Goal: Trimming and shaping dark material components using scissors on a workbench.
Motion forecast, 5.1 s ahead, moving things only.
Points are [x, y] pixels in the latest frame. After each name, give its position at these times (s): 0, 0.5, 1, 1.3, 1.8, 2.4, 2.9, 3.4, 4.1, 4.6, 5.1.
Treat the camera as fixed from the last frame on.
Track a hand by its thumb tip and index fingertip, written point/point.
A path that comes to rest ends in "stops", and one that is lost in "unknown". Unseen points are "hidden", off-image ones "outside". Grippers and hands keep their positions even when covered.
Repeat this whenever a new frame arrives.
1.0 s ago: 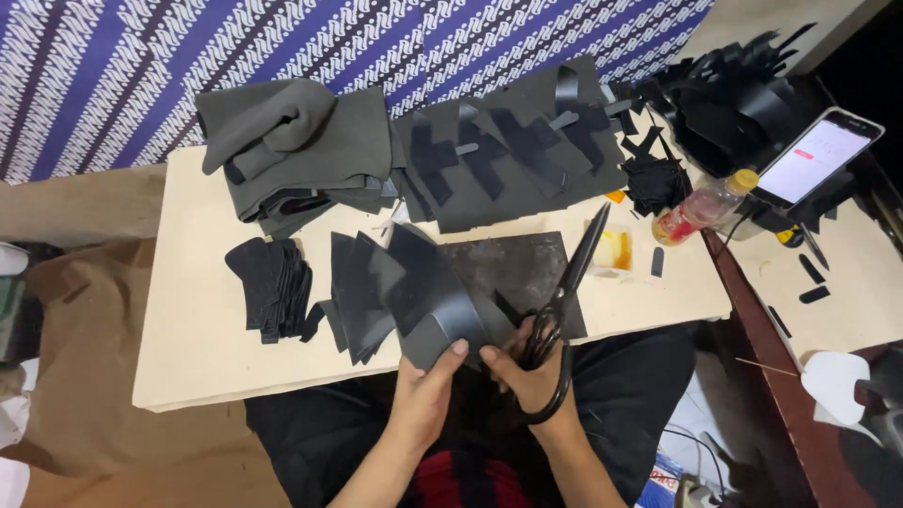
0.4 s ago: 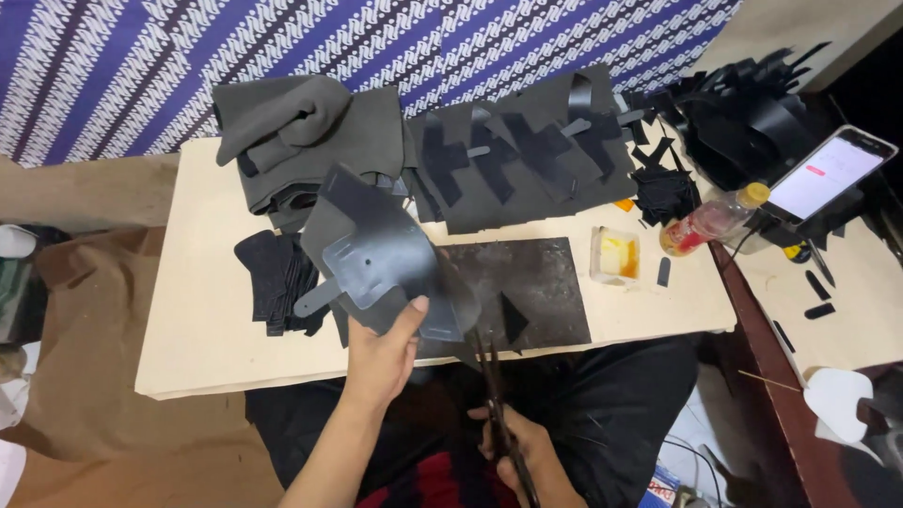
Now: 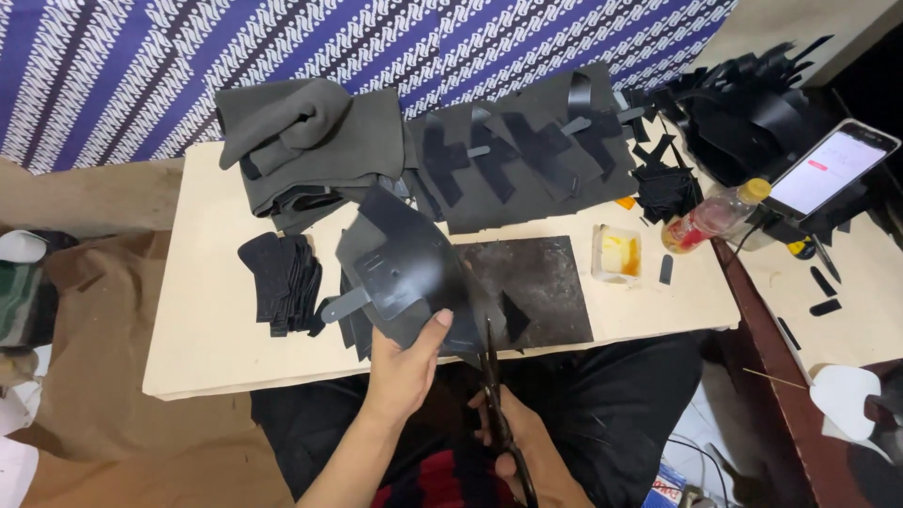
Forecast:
large black scissors: [495, 395] [500, 391] [502, 392] [510, 399] [520, 390] [565, 355] [516, 403] [508, 418] [514, 428] stops
black leather piece with tab and gray backing: [402, 275] [422, 283] [428, 286] [438, 295] [447, 301] [441, 350] [443, 359] [450, 370] [456, 389] [461, 391] [462, 399]
left hand: [445, 314]/[427, 277] [457, 320]/[442, 281] [465, 341]/[453, 310] [475, 349]/[473, 304] [482, 361]/[492, 313] [372, 346]/[418, 330] [456, 345]/[480, 309] [464, 356]/[492, 295] [471, 377]/[505, 308] [470, 346]/[464, 306] [480, 357]/[469, 316]
right hand: [511, 455]/[465, 408] [527, 459]/[471, 384] [484, 430]/[478, 388] [512, 457]/[477, 380] [508, 437]/[492, 408] [503, 407]/[531, 389] [540, 465]/[491, 414] [491, 421]/[474, 423] [503, 445]/[484, 433] [499, 414]/[480, 414] [499, 459]/[490, 416]

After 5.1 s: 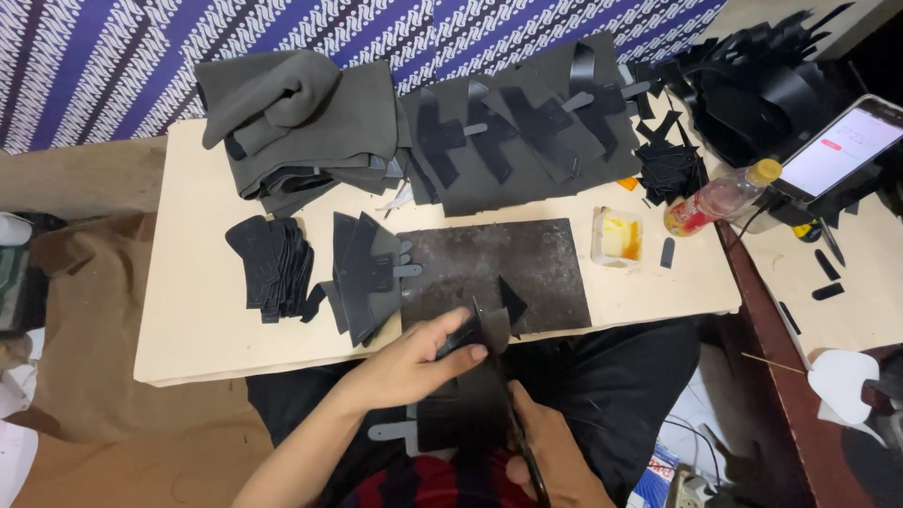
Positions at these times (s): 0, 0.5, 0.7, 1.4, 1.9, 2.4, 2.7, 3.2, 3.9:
large black scissors: [515, 418] [560, 375] [610, 362] [578, 382] [582, 346] [519, 279] [520, 278] [522, 275] hidden
black leather piece with tab and gray backing: [460, 392] [468, 408] [485, 373] [378, 285] [371, 266] stops
bundle of folded gray fabric: [299, 127] [299, 127] [299, 127] [299, 127] [299, 127] [299, 127] [299, 127] [296, 123] [277, 140]
left hand: [479, 350]/[468, 305] [496, 379]/[493, 356] [419, 324]/[463, 341] [351, 251]/[340, 233] [359, 257]/[332, 258] [453, 158]/[436, 152] [459, 150]/[437, 142] [354, 180]/[334, 92] [317, 135]/[311, 108]
right hand: [499, 455]/[489, 406] [502, 426]/[523, 394] [524, 375]/[556, 371] [497, 379]/[527, 380] [522, 345]/[538, 341] [515, 300]/[545, 284] [518, 306]/[547, 292] [520, 305]/[547, 294] unknown

